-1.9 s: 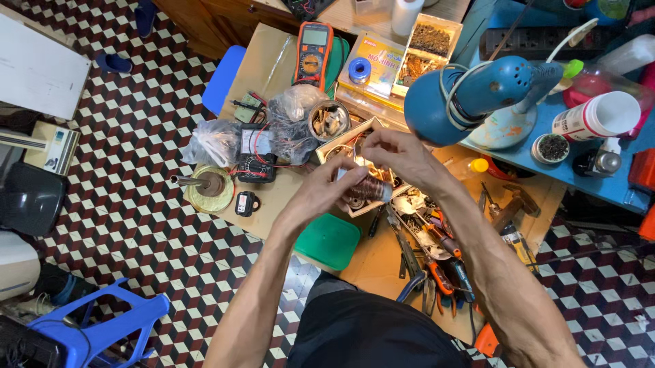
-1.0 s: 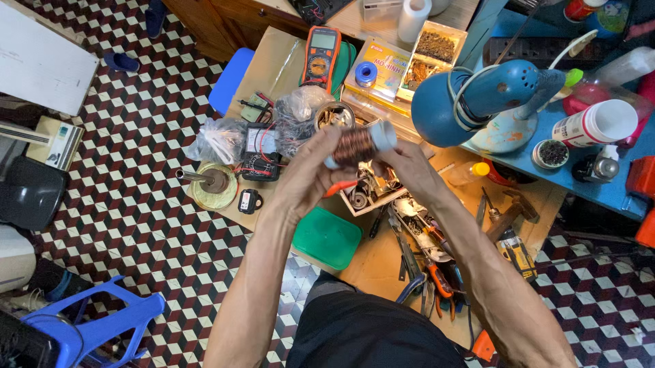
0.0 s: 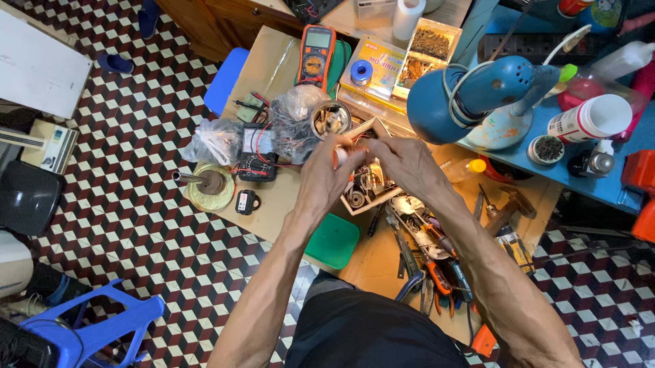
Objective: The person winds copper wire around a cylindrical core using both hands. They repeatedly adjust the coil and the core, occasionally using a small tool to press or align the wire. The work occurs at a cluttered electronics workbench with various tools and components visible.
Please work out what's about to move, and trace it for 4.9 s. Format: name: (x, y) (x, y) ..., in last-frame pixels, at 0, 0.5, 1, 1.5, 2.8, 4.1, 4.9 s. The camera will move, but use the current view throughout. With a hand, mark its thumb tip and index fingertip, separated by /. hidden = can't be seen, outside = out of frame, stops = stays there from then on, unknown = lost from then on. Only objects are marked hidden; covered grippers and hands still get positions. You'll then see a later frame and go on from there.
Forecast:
spool of copper wire: (348, 155) (361, 142) (370, 186) (342, 104) (360, 167) (404, 187) (411, 184)
left hand: (364, 149)/(348, 140) (341, 134)/(351, 132) (364, 168)/(361, 172) (342, 106)/(329, 97) (364, 158)/(352, 154) (375, 194)/(365, 142) (373, 168)/(365, 150)
right hand: (374, 144)/(376, 162) (381, 160)/(376, 179) (369, 144)/(367, 157) (388, 157)/(377, 170) (367, 136)/(371, 149) (410, 184)/(417, 178) (429, 180)/(423, 170)

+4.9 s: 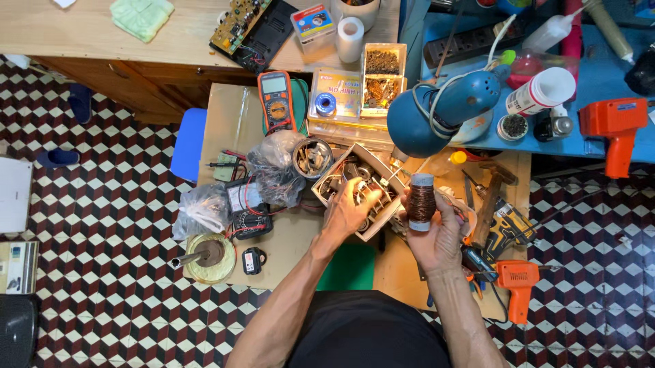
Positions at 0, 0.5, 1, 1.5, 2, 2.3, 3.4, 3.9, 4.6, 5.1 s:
spool of copper wire: (421, 201) (414, 200) (435, 200) (445, 201) (441, 223) (430, 215) (408, 209) (405, 200) (456, 198) (470, 212)
small red-handled tool: (338, 225) (338, 225) (338, 225) (338, 225) (338, 225) hidden hidden hidden hidden (340, 210)
left hand: (374, 194)/(357, 179) (372, 195)/(355, 179) (359, 184)/(356, 172) (433, 203)/(435, 174) (410, 201)/(413, 199) (415, 208)/(410, 205) (391, 211)/(387, 202) (363, 211)/(355, 182) (354, 209)/(348, 181) (339, 219)/(335, 205)
right hand: (437, 195)/(424, 184) (431, 194)/(414, 187) (461, 189)/(429, 181) (475, 189)/(442, 188) (466, 209)/(441, 209) (420, 208)/(444, 205) (401, 213)/(420, 206) (418, 200)/(412, 195) (481, 210)/(460, 190) (499, 227)/(477, 204)

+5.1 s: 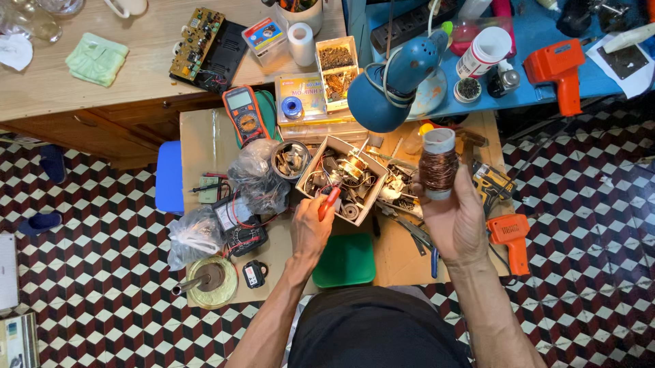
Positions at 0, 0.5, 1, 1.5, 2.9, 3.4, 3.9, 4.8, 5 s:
spool of copper wire: (438, 164) (427, 183) (392, 186) (342, 207) (356, 203) (342, 212) (305, 195) (327, 185) (320, 189)
small red-handled tool: (330, 201) hidden hidden hidden hidden hidden (369, 243) stops
left hand: (331, 209)/(324, 198) (394, 193)/(386, 168) (412, 207)/(374, 173) (330, 213)/(334, 195) (355, 201)/(350, 190) (354, 212)/(337, 204) (318, 181)/(297, 176) (314, 192)/(316, 178) (331, 181)/(315, 179)
right hand: (465, 170)/(442, 156) (459, 184)/(433, 167) (415, 198)/(401, 180) (367, 193)/(356, 216) (334, 154)/(341, 169) (345, 150)/(353, 164) (353, 178)/(370, 192) (351, 175)/(358, 195) (348, 182)/(364, 198)

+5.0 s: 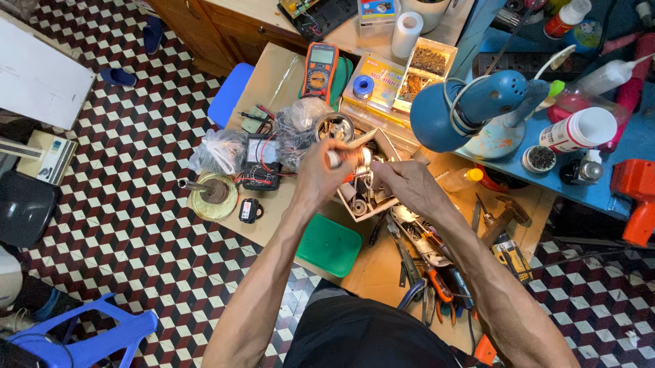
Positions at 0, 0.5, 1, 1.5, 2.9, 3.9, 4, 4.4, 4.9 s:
spool of copper wire: (348, 157) (329, 139) (337, 214) (325, 203) (335, 169) (349, 192) (344, 199) (330, 154) (329, 141)
left hand: (361, 155)/(349, 147) (324, 142)/(322, 139) (341, 215)/(337, 206) (328, 196)/(324, 196) (338, 170)/(332, 160) (353, 194)/(349, 178) (345, 194)/(352, 182) (342, 151)/(332, 141) (336, 140)/(328, 133)
right hand: (376, 166)/(382, 191) (374, 180)/(374, 205) (384, 138)/(380, 158) (399, 143)/(392, 166) (376, 213)/(373, 225) (369, 157)/(369, 163) (373, 151)/(368, 159) (382, 180)/(377, 185) (374, 191)/(370, 194)

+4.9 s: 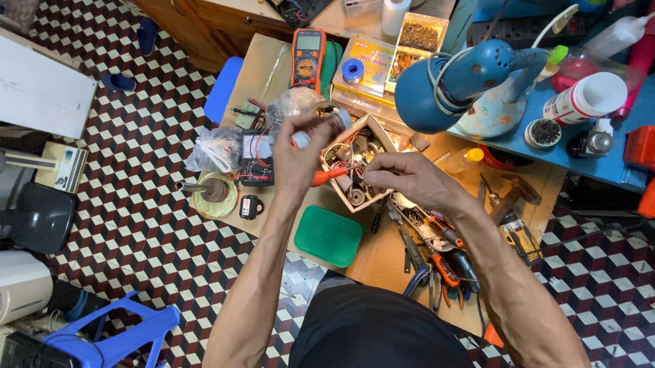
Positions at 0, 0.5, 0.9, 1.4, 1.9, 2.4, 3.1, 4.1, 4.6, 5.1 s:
spool of copper wire: (321, 130) (328, 135) (351, 198) (352, 181) (341, 154) (346, 147) (359, 182) (358, 149) (358, 147) (363, 165)
left hand: (328, 127)/(320, 121) (317, 130)/(327, 129) (344, 193)/(350, 184) (354, 177)/(350, 169) (344, 149)/(341, 141) (329, 141)/(340, 143) (351, 162)/(359, 171) (341, 139)/(359, 156) (352, 168)/(344, 131) (356, 183)/(349, 149)
right hand: (371, 178)/(369, 181) (367, 187)/(365, 196) (377, 147)/(376, 158) (373, 157)/(374, 166) (371, 163)/(370, 172) (377, 174)/(370, 182) (368, 143)/(366, 163) (369, 150)/(363, 144) (374, 147)/(365, 159) (376, 151)/(367, 163)

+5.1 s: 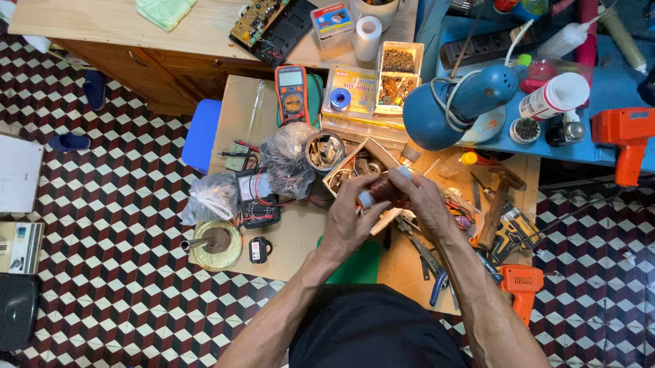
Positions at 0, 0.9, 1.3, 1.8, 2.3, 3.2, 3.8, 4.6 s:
spool of copper wire: (386, 188) (411, 198) (421, 195) (434, 185) (432, 191) (439, 178) (438, 184) (435, 193)
left hand: (385, 207)/(373, 178) (403, 189)/(407, 159) (417, 193)/(410, 173) (413, 204)/(415, 184) (406, 196)/(407, 191) (403, 195)/(400, 188) (398, 191)/(394, 183) (404, 196)/(407, 190)
right hand: (396, 174)/(382, 184) (414, 182)/(404, 174) (425, 180)/(419, 172) (445, 188)/(437, 178) (421, 193)/(442, 185) (433, 184)/(442, 182) (428, 186)/(446, 180) (453, 193)/(444, 186)

